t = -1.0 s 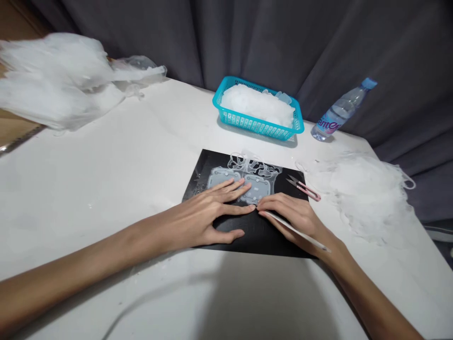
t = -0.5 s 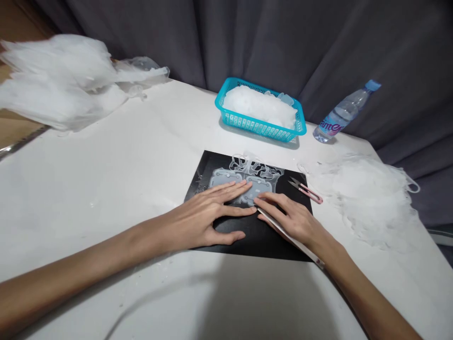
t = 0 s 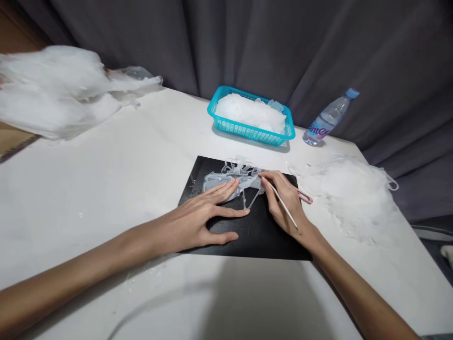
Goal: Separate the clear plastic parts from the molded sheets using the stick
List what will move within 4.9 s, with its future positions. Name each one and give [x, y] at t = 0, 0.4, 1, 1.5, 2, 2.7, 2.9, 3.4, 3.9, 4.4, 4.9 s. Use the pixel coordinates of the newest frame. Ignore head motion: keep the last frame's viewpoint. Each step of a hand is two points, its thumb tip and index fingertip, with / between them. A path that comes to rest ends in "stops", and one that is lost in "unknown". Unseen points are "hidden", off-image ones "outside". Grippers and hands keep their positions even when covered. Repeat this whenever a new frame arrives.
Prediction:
flat white stick: [285, 207] [282, 230] [276, 236] [320, 228] [290, 211] [290, 214] [285, 218] [291, 202] [276, 231] [280, 231] [281, 237]
clear square plastic part: [251, 184] [246, 188] [244, 190] [248, 180] [251, 183] [254, 191] [255, 192] [259, 195] [260, 195] [260, 200] [259, 199]
clear square plastic part: [218, 186] [216, 188] [213, 193] [215, 198] [220, 199] [225, 206] [227, 207] [241, 217] [240, 219] [242, 220] [244, 218]
stringy clear molded sheet frame: [242, 172] [246, 173] [255, 178] [249, 165] [256, 171] [260, 173] [261, 173] [259, 174] [252, 173] stops
left hand: [236, 238]/[248, 213] [236, 221]/[240, 215] [257, 189]/[250, 186] [257, 181]/[256, 181] [261, 180]/[257, 187] [267, 196]/[256, 192] [267, 197]/[262, 196] [263, 201]/[263, 204] [267, 182]/[268, 186] [264, 219]/[266, 188] [260, 216]/[260, 185]
right hand: [264, 182]/[257, 178] [257, 205]/[249, 194] [253, 210]/[243, 199] [292, 195]/[272, 179] [269, 189]/[264, 187] [271, 193]/[268, 196] [270, 194]/[269, 198] [279, 188]/[277, 184] [271, 206]/[265, 203] [271, 212]/[262, 208] [272, 209]/[268, 210]

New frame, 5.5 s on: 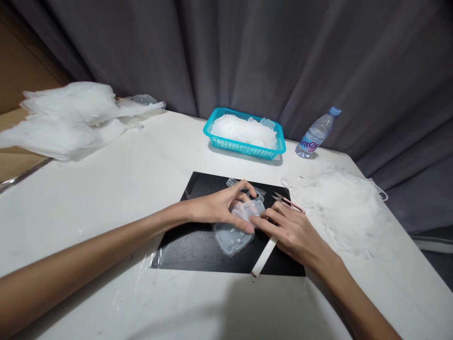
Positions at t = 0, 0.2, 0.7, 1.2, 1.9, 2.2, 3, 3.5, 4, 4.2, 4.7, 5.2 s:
flat white stick: [267, 252] [269, 253] [269, 246] [274, 234] [257, 234] [272, 241] [270, 219] [284, 233] [326, 189] [305, 206] [293, 245] [284, 236]
clear square plastic part: [249, 212] [249, 213] [248, 212] [252, 199] [258, 191] [257, 199] [268, 200] [267, 214] [300, 195] [288, 189] [252, 211] [255, 214]
clear square plastic part: [233, 236] [230, 238] [232, 238] [237, 230] [232, 228] [232, 228] [228, 235] [227, 232] stops
stringy clear molded sheet frame: [245, 190] [245, 190] [243, 192] [241, 191] [243, 202] [243, 202] [253, 202] [252, 207] stops
left hand: [255, 232]/[254, 199] [256, 236]/[256, 202] [253, 236]/[256, 202] [258, 216]/[259, 197] [256, 198]/[244, 194] [259, 196]/[255, 196] [253, 223]/[250, 204] [263, 201]/[258, 212] [248, 207]/[243, 218] [257, 194]/[248, 204] [269, 218]/[270, 216] [263, 211]/[269, 219]
right hand: [264, 224]/[252, 221] [268, 223]/[251, 222] [267, 224]/[253, 220] [263, 212]/[267, 212] [253, 218]/[255, 227] [265, 214]/[265, 207] [276, 196]/[275, 201] [273, 208]/[268, 199] [306, 180]/[310, 197] [300, 185]/[293, 186] [269, 209]/[256, 195] [266, 206]/[262, 205]

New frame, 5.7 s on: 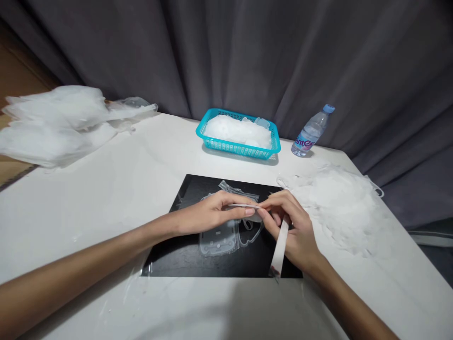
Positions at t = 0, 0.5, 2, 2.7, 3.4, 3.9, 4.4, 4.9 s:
flat white stick: [280, 246] [277, 231] [280, 254] [290, 229] [283, 243] [280, 239] [286, 227] [279, 231]
clear square plastic part: [246, 209] [244, 201] [245, 210] [253, 205] [255, 212] [249, 213] [254, 207] [252, 209]
left hand: [256, 213]/[269, 215] [254, 204]/[264, 203] [252, 218]/[270, 214] [250, 205]/[249, 205] [253, 211]/[251, 211] [254, 212]/[254, 213] [254, 211]/[253, 205] [251, 208]/[248, 213]
right hand: [262, 212]/[259, 212] [256, 212]/[262, 198] [264, 215]/[261, 211] [273, 203]/[275, 202] [267, 205]/[268, 206] [261, 209]/[257, 204] [269, 200]/[268, 204] [261, 206]/[257, 201]

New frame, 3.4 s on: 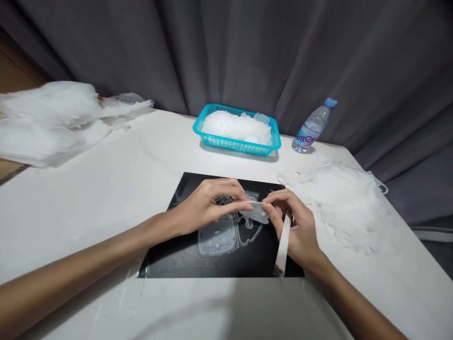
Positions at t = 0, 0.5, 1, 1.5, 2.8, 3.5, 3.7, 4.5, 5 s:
flat white stick: [284, 243] [280, 239] [287, 226] [279, 230] [286, 242] [279, 256] [278, 255] [273, 252] [274, 256]
clear square plastic part: [255, 211] [248, 213] [253, 206] [252, 208] [244, 212] [252, 216] [251, 217] [248, 213] [246, 215]
right hand: [267, 204]/[268, 205] [261, 208]/[257, 203] [269, 198]/[268, 202] [261, 205]/[256, 199] [259, 212]/[260, 208] [264, 213]/[262, 212] [265, 211]/[264, 211] [262, 212]/[261, 214] [264, 214]/[261, 214]

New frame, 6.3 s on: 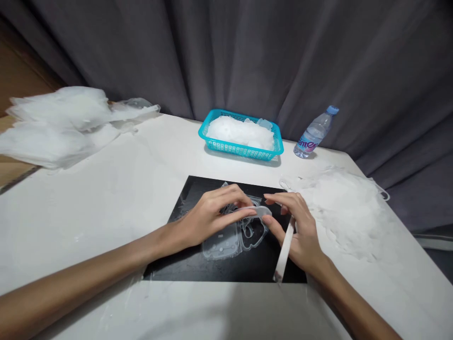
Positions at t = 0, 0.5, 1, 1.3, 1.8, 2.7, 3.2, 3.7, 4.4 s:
flat white stick: [285, 248] [284, 251] [278, 251] [264, 248] [254, 248] [294, 245] [269, 255] [266, 257] [269, 262]
clear square plastic part: [255, 212] [251, 210] [249, 215] [233, 205] [233, 125] hidden hidden hidden hidden
clear square plastic part: [222, 240] [222, 240] [222, 240] [222, 240] [222, 240] [222, 222] stops
stringy clear molded sheet frame: [246, 212] [246, 212] [246, 212] [246, 212] [246, 212] [234, 205] stops
left hand: [251, 214]/[251, 213] [250, 216]/[254, 213] [251, 212]/[256, 209] [242, 188]/[240, 194] [240, 121]/[238, 121] [223, 261]/[230, 238] [209, 270]/[226, 244] [211, 269]/[227, 243] [213, 268]/[228, 245]
right hand: [265, 214]/[266, 200] [269, 212]/[266, 213] [267, 211]/[263, 211] [256, 215]/[255, 211] [247, 222]/[252, 226] [259, 221]/[255, 230] [235, 246]/[233, 249] [234, 248]/[228, 249] [238, 243]/[232, 249]

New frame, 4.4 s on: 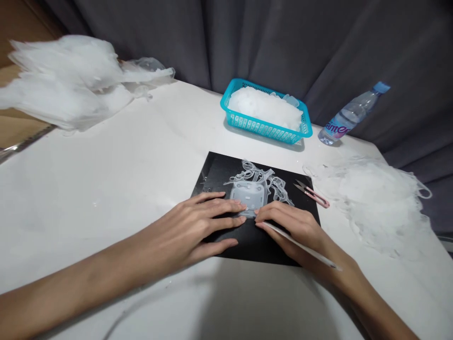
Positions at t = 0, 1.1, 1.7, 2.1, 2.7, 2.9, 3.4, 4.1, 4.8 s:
flat white stick: [297, 244] [273, 244] [281, 257] [353, 193] [288, 271] [313, 266] [284, 238] [277, 225] [282, 239]
clear square plastic part: [248, 196] [248, 190] [249, 193] [298, 170] [236, 206] [240, 207] [240, 202] [239, 218] [236, 227]
stringy clear molded sheet frame: [261, 179] [263, 179] [264, 182] [272, 183] [263, 186] [262, 185] [259, 179] [256, 183] [262, 187]
left hand: [235, 243]/[249, 222] [241, 220]/[234, 231] [245, 211]/[242, 219] [225, 204]/[221, 214] [245, 207]/[248, 208] [244, 204]/[249, 203] [245, 197]/[251, 194] [254, 222]/[251, 221] [251, 216]/[245, 222]
right hand: [263, 222]/[255, 227] [250, 212]/[243, 201] [253, 216]/[247, 215] [324, 164]/[311, 169] [243, 251]/[230, 235] [289, 213]/[268, 210] [260, 212]/[259, 188] [267, 205]/[261, 203] [256, 217]/[254, 219]

